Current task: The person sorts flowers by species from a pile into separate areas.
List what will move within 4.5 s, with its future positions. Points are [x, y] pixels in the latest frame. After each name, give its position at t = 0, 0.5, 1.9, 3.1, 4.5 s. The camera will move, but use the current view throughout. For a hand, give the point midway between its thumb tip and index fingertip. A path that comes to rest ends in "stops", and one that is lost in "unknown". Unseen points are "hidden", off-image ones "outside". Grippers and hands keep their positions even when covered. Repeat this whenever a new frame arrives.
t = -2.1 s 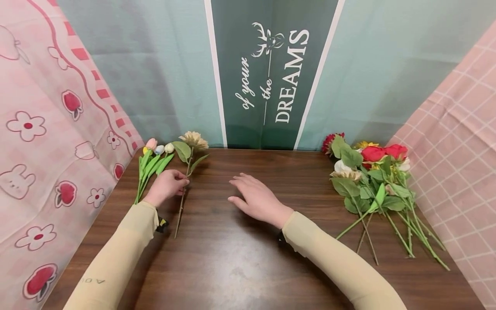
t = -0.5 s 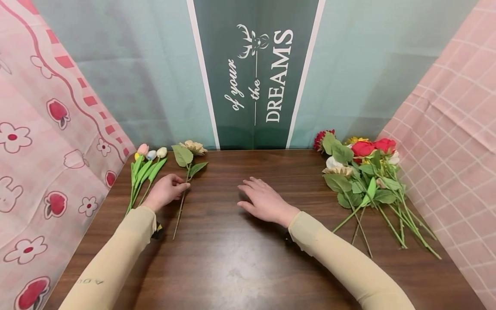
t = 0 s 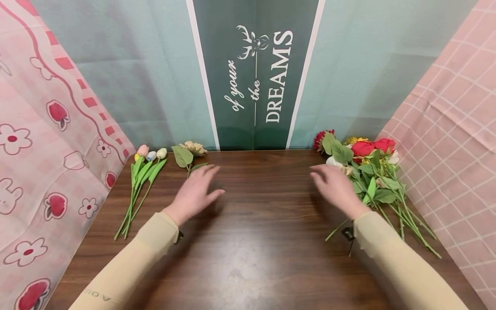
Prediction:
dark red sunflower: [343, 158] [343, 158] [283, 157] [249, 168] [193, 172]
left hand: [225, 180] [302, 225] [279, 181] [256, 180] [189, 187]
right hand: [318, 172] [371, 183] [304, 191] [256, 213] [242, 196]

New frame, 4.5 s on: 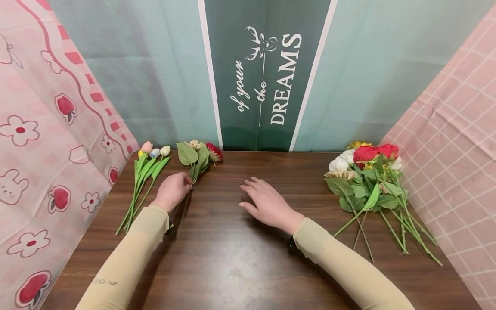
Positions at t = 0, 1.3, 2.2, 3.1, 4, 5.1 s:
red rose: [387, 187] [387, 187] [387, 187] [387, 187] [387, 187] [375, 179]
pink tulip: [367, 208] [367, 208] [372, 205] [352, 202] [347, 204] [346, 204]
left hand: [192, 185] [265, 201] [325, 250] [306, 229] [306, 232] [309, 236]
right hand: [245, 197] [343, 184] [371, 216] [350, 207] [351, 212] [387, 188]

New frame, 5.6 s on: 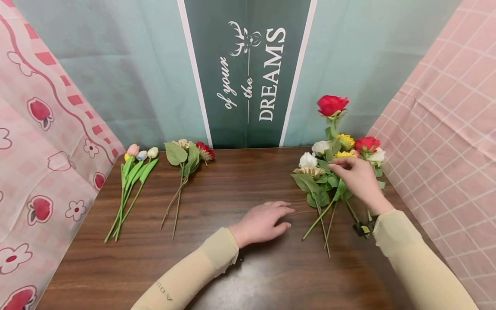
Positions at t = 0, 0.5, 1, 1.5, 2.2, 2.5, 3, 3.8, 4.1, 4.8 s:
red rose: [332, 156] [269, 159] [266, 164] [268, 167] [247, 180] stops
red rose: [368, 158] [368, 158] [368, 158] [368, 158] [368, 158] [368, 158] [368, 158] [368, 158] [373, 182] [345, 166]
left hand: [298, 218] [278, 204] [273, 208] [272, 209] [238, 202] [237, 206] [249, 209] [327, 226] unknown
right hand: [336, 165] [273, 172] [272, 168] [273, 170] [252, 185] [250, 186] [261, 178] [381, 184] [376, 192] [343, 168]

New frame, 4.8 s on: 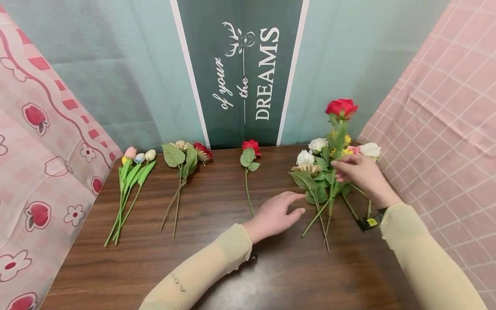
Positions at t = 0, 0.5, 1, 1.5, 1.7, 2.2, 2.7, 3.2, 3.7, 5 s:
red rose: [337, 161] [263, 167] [241, 175] [234, 181] [236, 181] [238, 180] [242, 180] [238, 178] stops
pink tulip: [331, 198] [331, 198] [331, 198] [331, 198] [331, 198] [331, 198] [331, 198] [331, 198] [332, 195] [286, 163]
left hand: [310, 204] [273, 209] [248, 210] [240, 204] [244, 202] [246, 196] [249, 194] [263, 191] [319, 230] [276, 192]
right hand: [339, 165] [268, 177] [245, 185] [256, 185] [262, 187] [270, 190] [277, 188] [330, 183] [336, 203] [290, 167]

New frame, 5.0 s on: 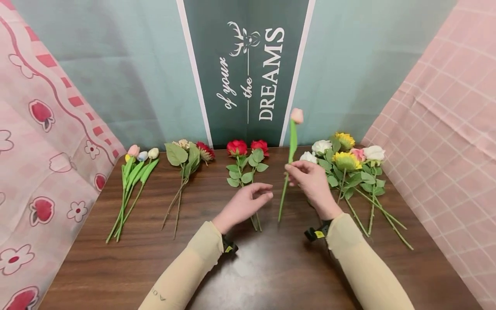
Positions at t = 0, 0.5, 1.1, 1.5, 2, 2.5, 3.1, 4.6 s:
pink tulip: [290, 164] [265, 169] [244, 167] [149, 174] [131, 188] [136, 186] stops
beige sunflower with brown stem: [316, 198] [316, 198] [316, 198] [316, 198] [316, 198] [316, 198] [316, 198] [301, 176]
left hand: [278, 192] [270, 198] [243, 193] [151, 192] [128, 202] [131, 200] [216, 188] [299, 214]
right hand: [293, 167] [269, 169] [258, 173] [210, 194] [180, 216] [204, 204] [303, 174] [304, 183]

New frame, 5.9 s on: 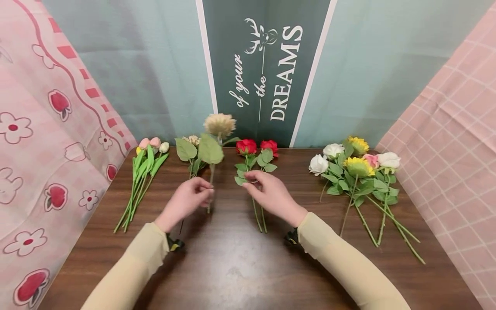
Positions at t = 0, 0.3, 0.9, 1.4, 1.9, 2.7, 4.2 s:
beige sunflower with brown stem: [212, 162] [182, 172] [184, 177] stops
left hand: [216, 192] [189, 192] [190, 191] [193, 194] [192, 191] [259, 190] [332, 236]
right hand: [247, 181] [220, 192] [216, 204] [223, 204] [227, 204] [295, 182] [354, 206]

